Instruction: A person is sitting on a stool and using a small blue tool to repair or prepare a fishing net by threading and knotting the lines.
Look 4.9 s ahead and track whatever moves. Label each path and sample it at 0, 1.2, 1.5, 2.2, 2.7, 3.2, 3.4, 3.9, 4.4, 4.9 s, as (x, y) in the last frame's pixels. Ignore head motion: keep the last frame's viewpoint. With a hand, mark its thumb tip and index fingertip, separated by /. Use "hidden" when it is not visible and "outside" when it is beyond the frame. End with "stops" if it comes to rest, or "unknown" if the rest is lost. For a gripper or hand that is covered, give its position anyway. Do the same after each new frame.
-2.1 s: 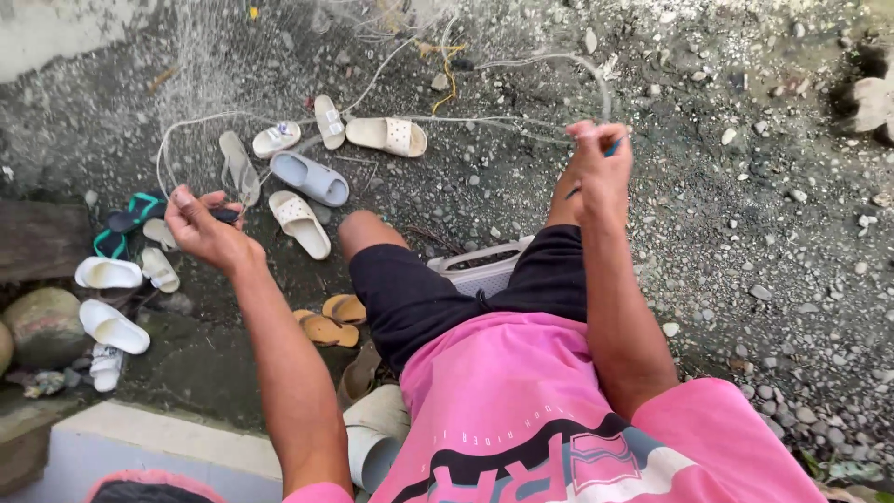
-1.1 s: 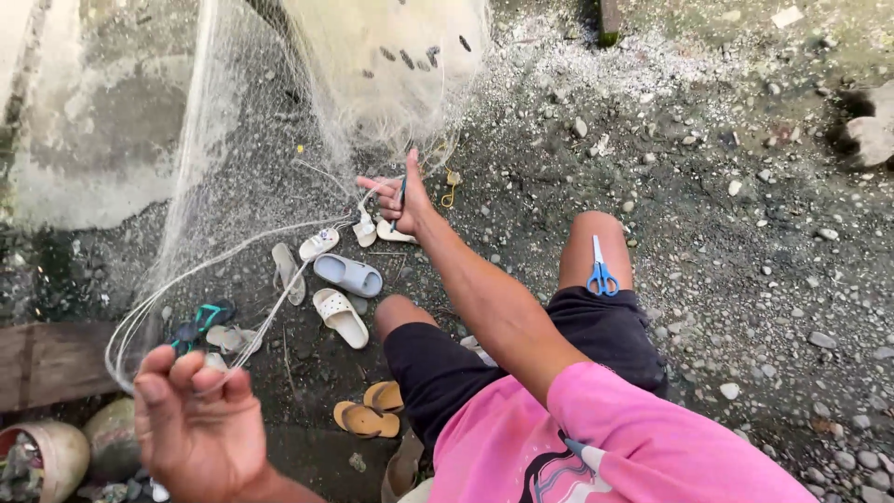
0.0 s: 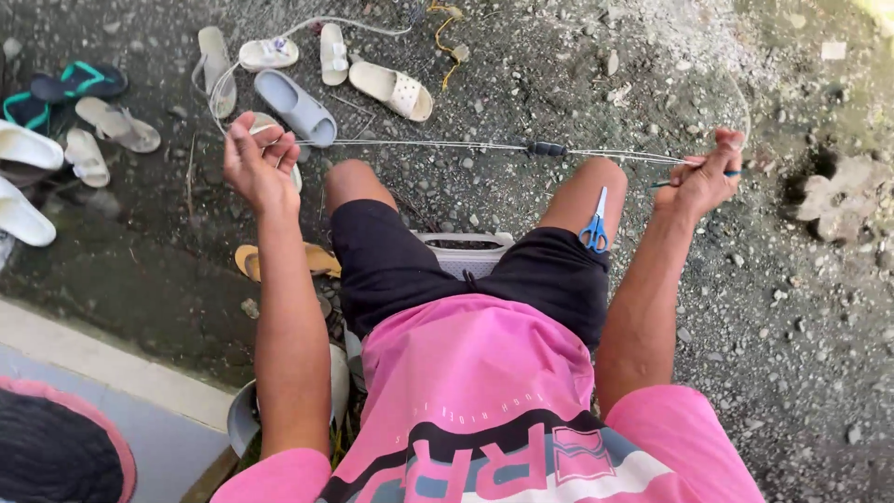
translucent fishing net with weighted line: (468, 144) (535, 48) (488, 3) outside (509, 174) (500, 180) (485, 183) (497, 176) (414, 123) (501, 3)
small blue netting needle: (698, 177) (704, 200) (504, 195) (482, 36) (697, 215) (700, 201) (696, 200) (734, 195) (641, 181) (561, 168)
left hand: (233, 127)/(252, 116) (273, 103)/(270, 99) (410, 105)/(486, 126) outside (310, 156)/(315, 144) (300, 159)/(308, 145) (302, 157)/(316, 145) (289, 147)/(300, 128) (411, 179)/(412, 160) (389, 162)/(346, 118)
right hand: (739, 139)/(724, 132) (719, 157)/(726, 171) (466, 174)/(477, 175) outside (719, 173)/(718, 180) (722, 158)/(725, 166) (728, 160)/(721, 168) (776, 155)/(765, 161) (576, 149)/(554, 148) (571, 136)/(564, 130)

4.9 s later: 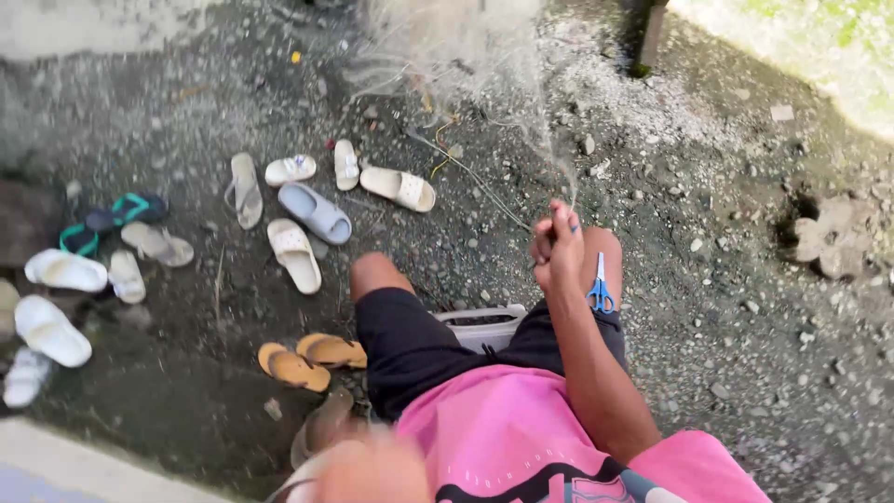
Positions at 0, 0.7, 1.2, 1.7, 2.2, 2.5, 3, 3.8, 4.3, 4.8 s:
translucent fishing net with weighted line: (489, 112) (449, 46) (465, 58) (480, 125) (527, 165) (533, 175) (544, 205) (517, 231) (462, 256) (455, 260)
small blue netting needle: (559, 235) (531, 252) (539, 252) (536, 251) (564, 258) (566, 268) (565, 270) (558, 283) (568, 268) (607, 282)
left hand: (415, 245)/(377, 214) (252, 247)/(211, 236) (264, 310)/(229, 307) (294, 372)/(264, 370) (345, 342)/(307, 337) (365, 338)/(332, 329) (438, 348)/(399, 322) (467, 240)/(484, 226) (441, 275)/(452, 272) (413, 273)/(430, 287)
right hand: (563, 207)/(556, 202) (531, 214)/(521, 213) (534, 220)/(523, 220) (530, 220)/(521, 220) (562, 228)/(550, 222) (562, 237)/(552, 229) (560, 240)/(551, 230) (549, 257)/(554, 257) (556, 242)/(548, 245) (586, 276)/(596, 275)

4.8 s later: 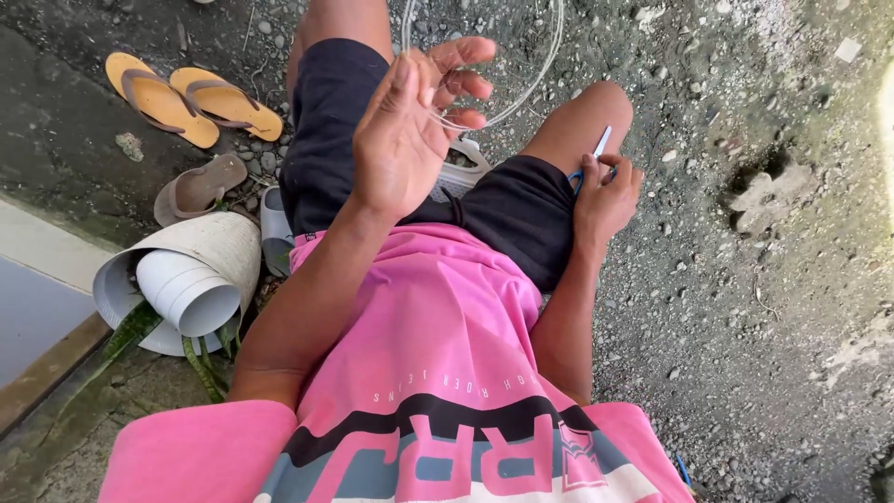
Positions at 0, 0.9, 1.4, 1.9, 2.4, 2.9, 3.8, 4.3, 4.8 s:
translucent fishing net with weighted line: (489, 77) (441, 66) (449, 73) (448, 76) (443, 82) (443, 75) (554, 48) (590, 54) (577, 52)
small blue netting needle: (609, 175) (587, 181) (566, 186) (598, 170) (627, 155) (640, 163) (674, 185) (631, 191) (610, 177)
blue-handled scissors: (591, 162) (603, 186) (543, 142) (538, 107) (611, 99) (604, 151) (613, 155) stops
left hand: (408, 66)/(425, 106) (429, 92)/(369, 104) (443, 101)/(385, 114) (449, 106)/(396, 123) (420, 94)/(368, 103) (423, 98)/(372, 105) (577, 209)/(527, 156) (571, 176)/(586, 152) (553, 151)/(561, 146)
right hand: (591, 157)/(602, 161) (599, 204)/(597, 192) (540, 165)/(555, 124) (557, 137)/(573, 90) (594, 138)/(627, 90) (602, 175)/(610, 175) (736, 176)/(718, 154) (662, 199)/(610, 177) (645, 167)/(594, 177)

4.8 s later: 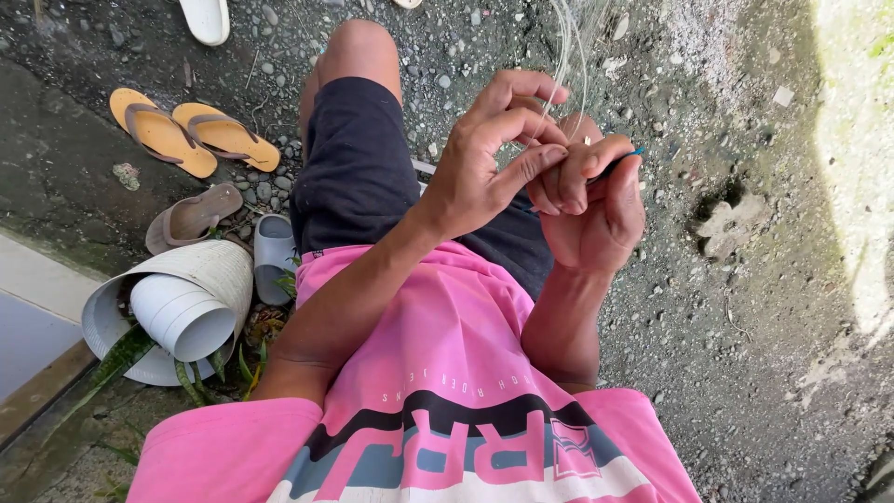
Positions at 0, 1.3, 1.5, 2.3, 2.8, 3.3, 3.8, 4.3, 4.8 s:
translucent fishing net with weighted line: (573, 70) (517, 83) (516, 84) (483, 91) (483, 98) (489, 105) (497, 99) (497, 86) (481, 68)
small blue netting needle: (603, 170) (556, 160) (587, 162) (576, 141) (566, 145) (582, 144) (586, 149) (581, 153) (594, 115)
left hand: (556, 149)/(560, 148) (488, 129)/(483, 138) (484, 131)/(485, 140) (445, 81)/(455, 76) (473, 120)/(434, 113) (453, 139)/(436, 124) (473, 124)/(430, 115) (493, 130)/(441, 114) (500, 104)/(440, 105)
right hand: (632, 162)/(591, 171) (501, 137)/(510, 118) (520, 124)/(531, 125) (547, 111)/(548, 109) (537, 119)/(533, 120) (556, 116)/(555, 117) (556, 115)/(556, 116) (555, 114)/(552, 115) (582, 131)/(572, 83)

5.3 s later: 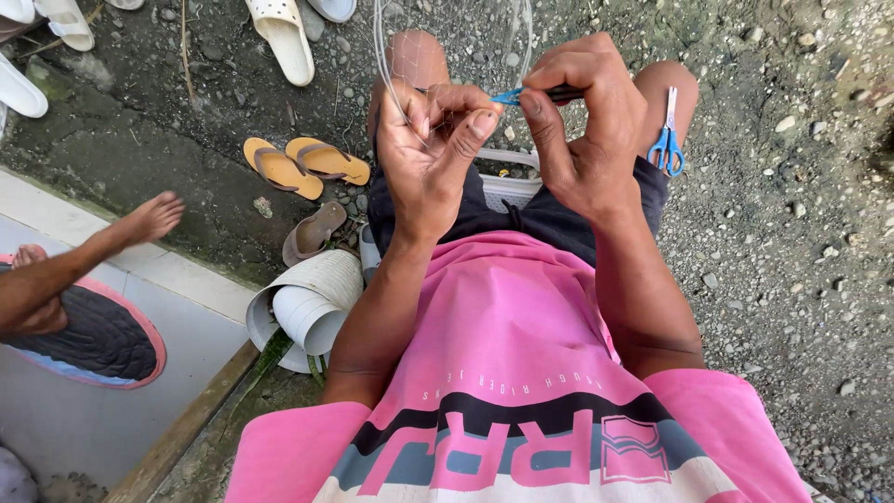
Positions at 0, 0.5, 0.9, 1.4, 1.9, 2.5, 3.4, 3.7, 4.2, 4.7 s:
translucent fishing net with weighted line: (454, 70) (439, 41) (444, 50) (440, 55) (445, 67) (442, 62) (426, 71) (422, 73) (425, 59) (410, 40)
small blue netting needle: (542, 95) (466, 232) (526, 101) (596, 141) (562, 213) (606, 46) (501, 82) (495, 75) (463, 84) (465, 254)
left hand: (486, 117)/(424, 125) (478, 96)/(413, 117) (483, 101)/(427, 120) (483, 103)/(447, 125) (484, 118)/(433, 143) (475, 102)/(427, 134) (442, 97)/(405, 126) (443, 97)/(406, 124) (447, 94)/(411, 115) (417, 64)/(381, 99)
right hand: (529, 90)/(533, 86) (454, 293)/(430, 282) (507, 119)/(528, 65) (556, 148)/(583, 93) (517, 183)/(500, 169) (548, 51)/(532, 60) (489, 59)/(498, 68) (487, 53)/(495, 61) (471, 83)/(465, 59) (440, 234)/(428, 248)

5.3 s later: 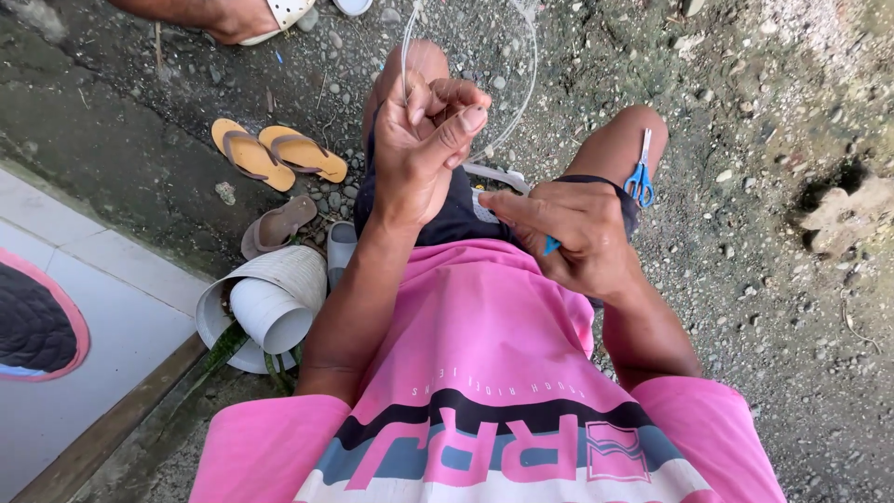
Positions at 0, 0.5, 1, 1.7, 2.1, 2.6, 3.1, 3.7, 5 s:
translucent fishing net with weighted line: (475, 77) (475, 90) (492, 97) (481, 93) (486, 92) (497, 94) (502, 97) (498, 103) (472, 88)
small blue netting needle: (553, 243) (540, 146) (537, 140) (533, 130) (505, 131) (663, 121) (629, 104) (636, 129) (527, 113)
left hand: (475, 115)/(421, 119) (489, 163)/(429, 136) (510, 154)/(458, 139) (487, 109)/(445, 133) (490, 108)/(445, 135) (524, 133)/(469, 123) (529, 134)/(471, 124) (527, 120)/(468, 128) (490, 131)/(441, 124)
right hand: (526, 216)/(495, 202) (537, 145)/(543, 113) (526, 144)/(536, 109) (562, 124)/(546, 124) (533, 115)/(534, 122) (633, 125)/(618, 111) (561, 98)/(556, 105) (545, 124)/(535, 125) (525, 100)/(527, 103)

